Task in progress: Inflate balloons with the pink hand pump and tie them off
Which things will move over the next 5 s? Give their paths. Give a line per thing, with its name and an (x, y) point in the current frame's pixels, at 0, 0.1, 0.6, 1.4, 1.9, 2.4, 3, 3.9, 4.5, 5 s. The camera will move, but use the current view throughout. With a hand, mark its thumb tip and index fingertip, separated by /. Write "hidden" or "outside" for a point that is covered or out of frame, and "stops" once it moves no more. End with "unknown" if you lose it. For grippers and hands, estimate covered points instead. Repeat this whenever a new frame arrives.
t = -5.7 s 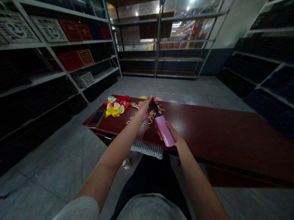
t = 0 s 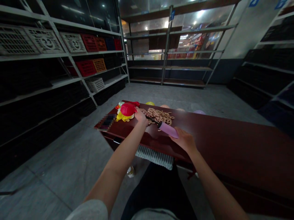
pink hand pump: (167, 129) (167, 129) (172, 126) (168, 128) (170, 127) (176, 124) (167, 128) (179, 122) (174, 124) (167, 127)
red printed balloon: (128, 109) (123, 106) (128, 96) (135, 109) (122, 93) (143, 91) (133, 111) (143, 78) (147, 98) (121, 103)
left hand: (136, 104)/(141, 111) (131, 103)/(136, 108) (135, 92)/(140, 102) (143, 104)/(148, 112) (131, 91)/(137, 99) (153, 91)/(157, 101) (144, 108)/(148, 113) (155, 84)/(160, 93) (157, 100)/(162, 108) (131, 100)/(136, 105)
right hand: (172, 135)/(174, 129) (172, 135)/(173, 130) (174, 133)/(176, 129) (172, 134)/(174, 128) (172, 133)/(175, 128) (176, 130)/(179, 126) (171, 134)/(174, 128) (177, 129)/(181, 126) (175, 130)/(179, 126) (170, 133)/(172, 129)

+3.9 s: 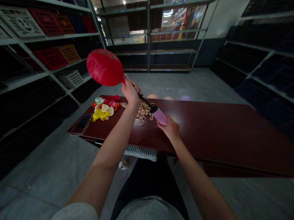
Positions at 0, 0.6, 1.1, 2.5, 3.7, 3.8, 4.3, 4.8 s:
pink hand pump: (158, 114) (155, 117) (147, 121) (148, 122) (156, 116) (153, 117) (149, 120) (160, 114)
red printed balloon: (105, 68) (120, 92) (90, 102) (96, 104) (119, 93) (115, 94) (86, 98) (93, 67)
left hand: (124, 74)/(132, 85) (133, 92)/(139, 102) (103, 96)/(110, 102) (111, 101)/(117, 107) (137, 89)/(142, 99) (131, 93)/(136, 101) (106, 93)/(110, 99) (117, 67)/(126, 81)
right hand: (159, 121)/(163, 118) (157, 123)/(161, 118) (153, 126)/(154, 121) (153, 126)/(156, 121) (156, 121)/(161, 119) (155, 122)/(159, 120) (153, 125)/(156, 121) (159, 119)/(164, 118)

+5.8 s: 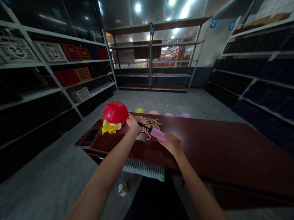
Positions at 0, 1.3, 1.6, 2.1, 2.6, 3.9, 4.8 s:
pink hand pump: (157, 133) (159, 131) (157, 132) (159, 131) (167, 129) (161, 132) (159, 141)
red printed balloon: (116, 113) hidden hidden (107, 94) (143, 95) (106, 102) (128, 107)
right hand: (160, 138)/(164, 137) (163, 136)/(167, 135) (161, 137)/(165, 136) (160, 137)/(164, 135) (165, 134)/(168, 133) (163, 137)/(166, 135) (159, 139)/(154, 140)

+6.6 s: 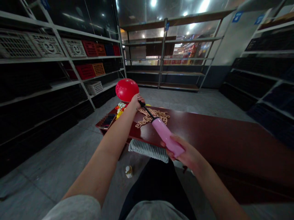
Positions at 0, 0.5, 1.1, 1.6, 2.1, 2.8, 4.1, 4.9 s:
pink hand pump: (165, 133) (170, 130) (162, 126) (170, 135) (173, 130) (163, 130) (164, 120) (171, 124)
red printed balloon: (127, 90) (134, 95) (139, 95) (131, 95) (134, 97) (141, 88) (132, 86) (111, 83)
left hand: (141, 94)/(138, 97) (144, 94)/(140, 100) (153, 96)/(150, 101) (145, 96)/(142, 98) (147, 94)/(145, 100) (153, 98)/(151, 100) (149, 89)/(150, 96) (133, 85)/(134, 89)
right hand: (169, 136)/(162, 136) (175, 129)/(168, 132) (163, 125)/(158, 121) (170, 139)/(169, 126) (178, 129)/(173, 132) (162, 133)/(164, 122) (161, 125)/(161, 119) (167, 130)/(168, 127)

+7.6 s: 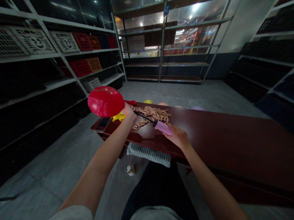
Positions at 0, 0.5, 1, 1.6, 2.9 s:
pink hand pump: (162, 127) (170, 121) (164, 123) (163, 124) (162, 124)
red printed balloon: (106, 101) (127, 92) (126, 100) (105, 95) (106, 96)
left hand: (126, 101)/(129, 106) (144, 92)/(149, 101) (144, 103)/(148, 109) (125, 95)/(129, 100) (129, 100)/(131, 104)
right hand: (165, 132)/(167, 124) (170, 127)/(174, 121) (166, 129)/(169, 122) (165, 130)/(167, 122) (164, 130)/(167, 122)

